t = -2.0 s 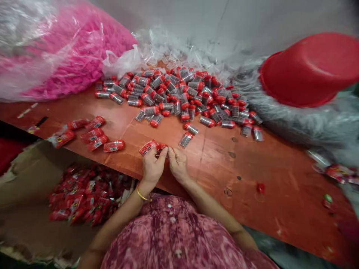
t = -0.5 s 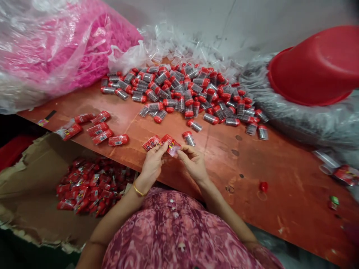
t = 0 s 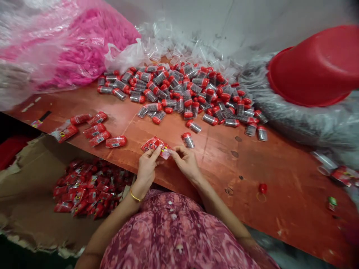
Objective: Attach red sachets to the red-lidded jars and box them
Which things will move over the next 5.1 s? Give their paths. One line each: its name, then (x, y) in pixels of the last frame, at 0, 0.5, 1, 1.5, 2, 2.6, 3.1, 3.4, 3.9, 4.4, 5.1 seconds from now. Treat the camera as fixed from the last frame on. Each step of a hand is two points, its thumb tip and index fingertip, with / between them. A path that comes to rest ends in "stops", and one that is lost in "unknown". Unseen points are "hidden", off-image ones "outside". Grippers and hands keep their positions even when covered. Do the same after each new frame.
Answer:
red printed sachet: (162, 149) (162, 144) (169, 150) (165, 147) (162, 145) (159, 148) hidden hidden hidden hidden hidden
red-lidded clear jar: (188, 140) (191, 146) (183, 166) (179, 158) (170, 153) (160, 149) hidden hidden hidden hidden hidden
red printed sachet: hidden hidden hidden hidden hidden hidden (154, 149) (156, 148) (161, 144) (163, 143) (157, 147)
red-lidded clear jar: (194, 126) (194, 126) (194, 126) (194, 126) (194, 126) (194, 126) (185, 135) (180, 146) (184, 148) (184, 148) (181, 145)
left hand: (164, 147)/(162, 150) (162, 140)/(159, 145) (170, 148)/(167, 152) (176, 151)/(172, 150) (173, 148)/(169, 149) (169, 152)/(170, 155) unknown
right hand: (172, 150)/(171, 155) (193, 148)/(189, 148) (186, 162)/(182, 164) (183, 156)/(178, 157) (177, 155)/(173, 155) (168, 154)/(168, 153) (188, 138)/(185, 131) (179, 151)/(180, 141) (163, 144)/(163, 144) (169, 142)/(170, 152) (182, 150)/(183, 141)

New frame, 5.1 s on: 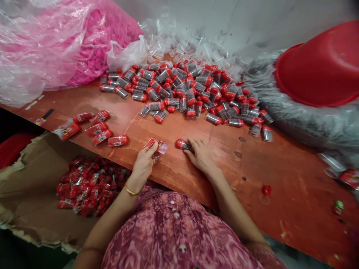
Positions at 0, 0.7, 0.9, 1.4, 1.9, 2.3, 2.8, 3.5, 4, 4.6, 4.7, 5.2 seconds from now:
red printed sachet: (159, 146) (167, 151) (168, 151) (162, 145) (161, 145) (145, 150) hidden hidden hidden hidden hidden hidden
red-lidded clear jar: (183, 145) (180, 163) (177, 162) (171, 155) (166, 150) (143, 149) hidden hidden hidden hidden hidden hidden
red printed sachet: hidden hidden hidden hidden hidden hidden (155, 149) (161, 143) (163, 140) (171, 139) stops
red-lidded clear jar: hidden hidden hidden hidden hidden hidden (169, 129) (191, 147) stops
left hand: (161, 141)/(159, 145) (169, 150)/(168, 152) (170, 149)/(168, 151) (172, 150)/(168, 152) (170, 150)/(169, 151) (151, 153)/(154, 154) (115, 168)/(114, 158) (159, 144)/(162, 143) (160, 139)/(160, 136) (172, 143)/(171, 147) (175, 143)/(174, 146) (177, 137)/(173, 138)
right hand: (184, 149)/(185, 140) (185, 162)/(182, 169) (184, 161)/(180, 167) (179, 154)/(175, 158) (174, 158)/(174, 155) (158, 148)/(162, 151) (170, 133)/(168, 125) (164, 149)/(164, 141) (163, 142)/(160, 146) (172, 144)/(172, 151) (175, 144)/(174, 152) (189, 150)/(187, 139)

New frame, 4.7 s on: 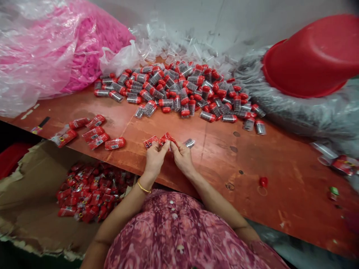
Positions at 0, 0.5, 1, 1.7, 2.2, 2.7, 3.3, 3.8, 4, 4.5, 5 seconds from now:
red printed sachet: (168, 140) (168, 138) (171, 141) (177, 148) (170, 144) (172, 145) (168, 146) (171, 146) (170, 147) (167, 142) (151, 140)
red-lidded clear jar: (188, 144) (188, 146) (192, 156) (187, 157) (186, 159) (181, 154) (182, 159) (182, 157) (180, 155) (175, 150) (152, 141)
left hand: (171, 142)/(170, 145) (172, 136)/(169, 137) (173, 138)/(170, 142) (178, 143)/(176, 146) (172, 138)/(169, 142) (174, 140)/(172, 145) (174, 142)/(170, 144) (182, 148)/(173, 146) (181, 150)/(171, 145) (175, 147)/(172, 145) (158, 144)/(157, 145)
right hand: (170, 143)/(171, 151) (185, 148)/(183, 138) (195, 160)/(192, 164) (189, 158)/(191, 165) (192, 166)/(184, 155) (188, 162)/(180, 152) (189, 161)/(182, 159) (189, 155)/(183, 159) (187, 153)/(185, 158) (182, 155)/(176, 153) (162, 142)/(167, 148)

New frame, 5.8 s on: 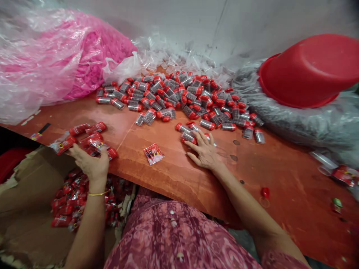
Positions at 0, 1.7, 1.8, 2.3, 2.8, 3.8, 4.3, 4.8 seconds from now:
red printed sachet: (154, 154) (165, 146) (168, 145) (168, 152) (163, 151) (168, 157) (171, 158) (169, 153)
red-lidded clear jar: (188, 140) (192, 148) (192, 148) (192, 148) (189, 156) (195, 166) (187, 167) (179, 160)
red-lidded clear jar: (208, 138) (213, 144) stops
left hand: (103, 147)/(77, 142) (162, 151)/(160, 146) (166, 153)/(167, 159) (175, 154)/(171, 155) (166, 149)/(164, 153) (171, 152)/(168, 158) (175, 152)/(171, 161) (179, 156)/(173, 153)
right hand: (188, 152)/(185, 142) (171, 149)/(172, 158) (174, 149)/(174, 159) (176, 155)/(174, 163) (194, 155)/(184, 153) (194, 170)/(193, 163) (191, 171)/(181, 167) (181, 167)/(177, 154)

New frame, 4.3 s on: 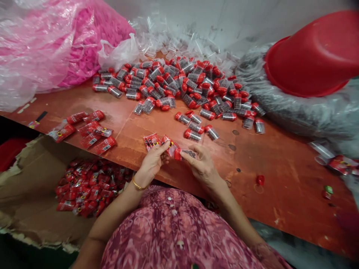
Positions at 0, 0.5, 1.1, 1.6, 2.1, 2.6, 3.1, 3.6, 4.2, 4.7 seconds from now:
red printed sachet: (169, 146) (166, 140) (164, 136) (163, 132) (159, 134) (109, 132) (121, 125) stops
red-lidded clear jar: (185, 155) (177, 147) (173, 143) (166, 136) (161, 136) (109, 132) (121, 125) stops
red printed sachet: hidden hidden hidden hidden hidden (154, 143) (157, 141) (166, 138) (170, 141) (165, 147)
red-lidded clear jar: (192, 135) (192, 135) (192, 135) (192, 135) (192, 135) (191, 136) (185, 143) (188, 141) stops
left hand: (173, 140)/(169, 149) (177, 144)/(171, 141) (174, 140)/(169, 138) (169, 134)/(167, 138) (168, 136)/(166, 138) (116, 137)/(108, 132) (156, 143)/(159, 142) (165, 141)/(166, 136) (168, 140)/(171, 151) (169, 142)/(167, 146)
right hand: (188, 158)/(178, 154) (179, 154)/(175, 142) (177, 150)/(177, 136) (177, 139)/(176, 141) (168, 142)/(167, 141) (188, 139)/(189, 133) (180, 144)/(180, 140) (171, 139)/(170, 139) (178, 139)/(175, 146) (173, 146)/(170, 150)

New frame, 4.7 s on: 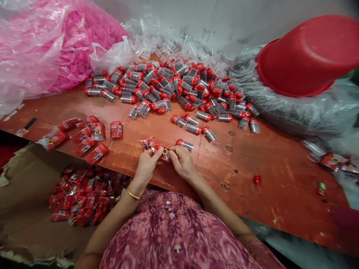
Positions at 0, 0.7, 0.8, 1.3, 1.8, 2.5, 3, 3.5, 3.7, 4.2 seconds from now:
red printed sachet: (163, 152) (161, 149) (163, 151) (165, 155) (165, 147) (159, 144) (155, 143) (131, 143) (105, 139) (104, 139)
red-lidded clear jar: (185, 145) (185, 160) (182, 161) (180, 166) (175, 161) (168, 153) (160, 149) (131, 143) (105, 139) (104, 139)
red-lidded clear jar: (193, 129) (193, 129) (193, 129) (193, 129) (193, 129) (193, 129) (193, 129) (193, 129) (191, 130) (183, 147)
left hand: (166, 147)/(164, 151) (162, 143)/(162, 150) (164, 145)/(164, 151) (167, 148)/(166, 154) (173, 153)/(169, 152) (169, 146)/(164, 147) (166, 147)/(164, 147) (143, 146)/(140, 148) (111, 146)/(102, 138) (154, 147)/(158, 147)
right hand: (170, 151)/(168, 154) (191, 158)/(196, 171) (189, 161)/(198, 172) (185, 163)/(195, 172) (181, 158)/(187, 171) (175, 155)/(175, 158) (168, 155)/(169, 156) (172, 139)/(173, 139) (190, 134)/(188, 127) (183, 152)/(179, 148)

